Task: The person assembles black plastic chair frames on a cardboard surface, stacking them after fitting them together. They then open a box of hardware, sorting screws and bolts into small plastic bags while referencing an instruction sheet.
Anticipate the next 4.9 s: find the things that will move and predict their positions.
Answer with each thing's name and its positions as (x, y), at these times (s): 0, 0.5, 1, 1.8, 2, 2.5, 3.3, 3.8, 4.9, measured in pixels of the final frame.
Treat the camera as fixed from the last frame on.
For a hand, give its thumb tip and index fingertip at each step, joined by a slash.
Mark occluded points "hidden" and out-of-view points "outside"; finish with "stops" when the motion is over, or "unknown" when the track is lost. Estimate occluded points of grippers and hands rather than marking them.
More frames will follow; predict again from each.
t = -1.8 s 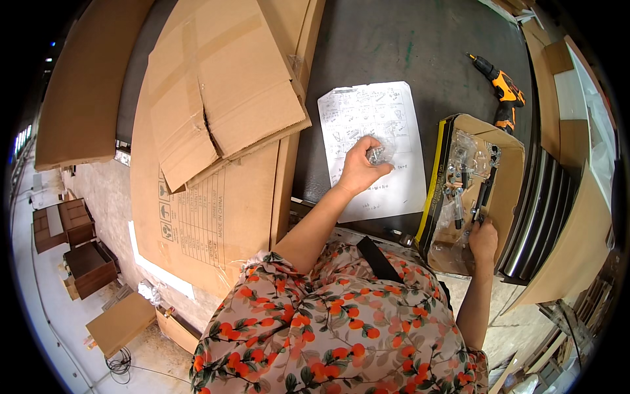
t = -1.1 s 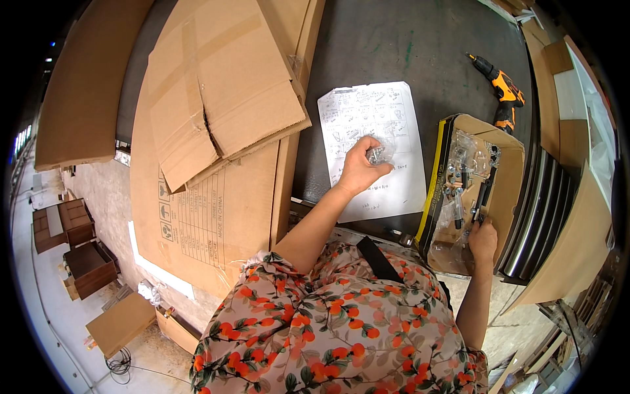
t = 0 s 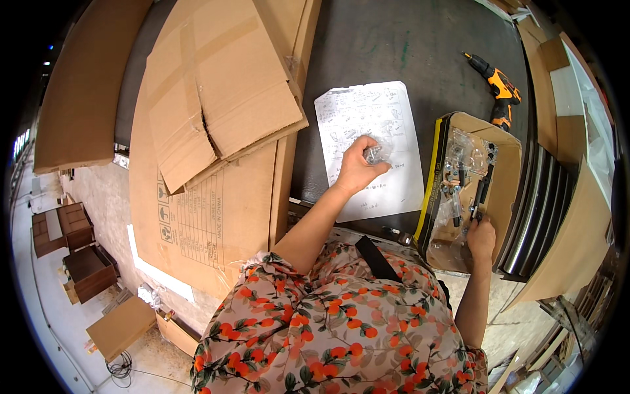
small clear plastic bag of screws: (374, 153) (374, 153) (375, 153) (378, 155) (379, 149) (374, 143) (383, 160) (384, 163) (377, 157)
left hand: (387, 166)/(377, 150) (386, 165)/(377, 150) (387, 165)/(377, 151) (387, 166)/(377, 150) (389, 161)/(378, 145) (386, 154)/(369, 140) (389, 166)/(381, 152) stops
right hand: (474, 220)/(481, 223) (474, 220)/(481, 223) (474, 220)/(481, 223) (475, 219)/(482, 220) (474, 214)/(480, 216) (465, 210)/(470, 211) (471, 216)/(480, 216) stops

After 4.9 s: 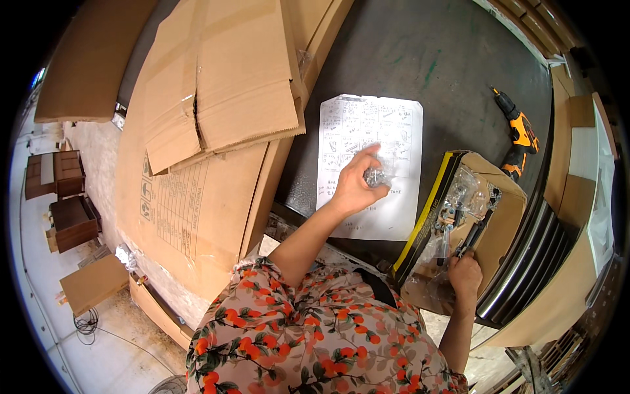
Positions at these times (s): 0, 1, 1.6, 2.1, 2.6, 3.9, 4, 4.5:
small clear plastic bag of screws: (375, 176) (377, 178) (377, 178) (376, 178) (379, 171) (361, 145) (368, 152) (370, 172)
left hand: (385, 188)/(377, 170) (386, 188)/(379, 170) (386, 188)/(379, 171) (384, 188)/(378, 170) (385, 186)/(380, 168) (372, 172)/(364, 133) (376, 184)/(370, 139) (376, 199)/(376, 160)
right hand: (457, 258)/(466, 259) (456, 257)/(467, 258) (457, 257)/(467, 258) (457, 257)/(466, 257) (456, 256)/(465, 258) (456, 256)/(465, 258) (456, 257)/(464, 258) (485, 256)/(468, 252)

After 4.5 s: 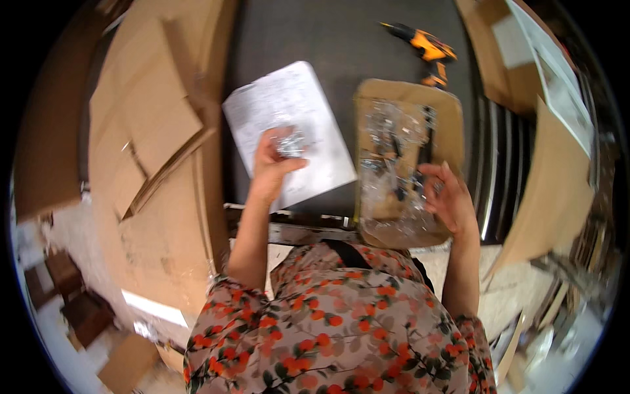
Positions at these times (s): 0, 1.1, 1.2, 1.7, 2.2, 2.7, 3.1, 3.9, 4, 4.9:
small clear plastic bag of screws: (290, 144) (284, 153) (285, 153) (285, 156) (285, 156) (285, 154) (286, 153) (287, 150) (290, 152) (367, 173)
clear plastic bag of round metal fittings: hidden (428, 194) (428, 194) (428, 194) (428, 194) (406, 204) (401, 204) (409, 170) (413, 166) (393, 171)
left hand: (306, 164)/(292, 131) (283, 160)/(283, 143) (283, 159)/(283, 143) (284, 160)/(283, 143) (282, 160)/(283, 143) (283, 161)/(282, 146) (284, 159)/(283, 144) (290, 162)/(287, 143) (300, 167)/(294, 144) (374, 185)/(364, 157)
right hand: (441, 171)/(423, 176) (403, 212)/(422, 215) (401, 218)/(417, 218) (414, 215)/(411, 200) (407, 191)/(408, 185) (411, 206)/(407, 201) (400, 159)/(397, 150) (424, 155)/(426, 157) (430, 152)/(423, 155) (435, 130)/(411, 132)

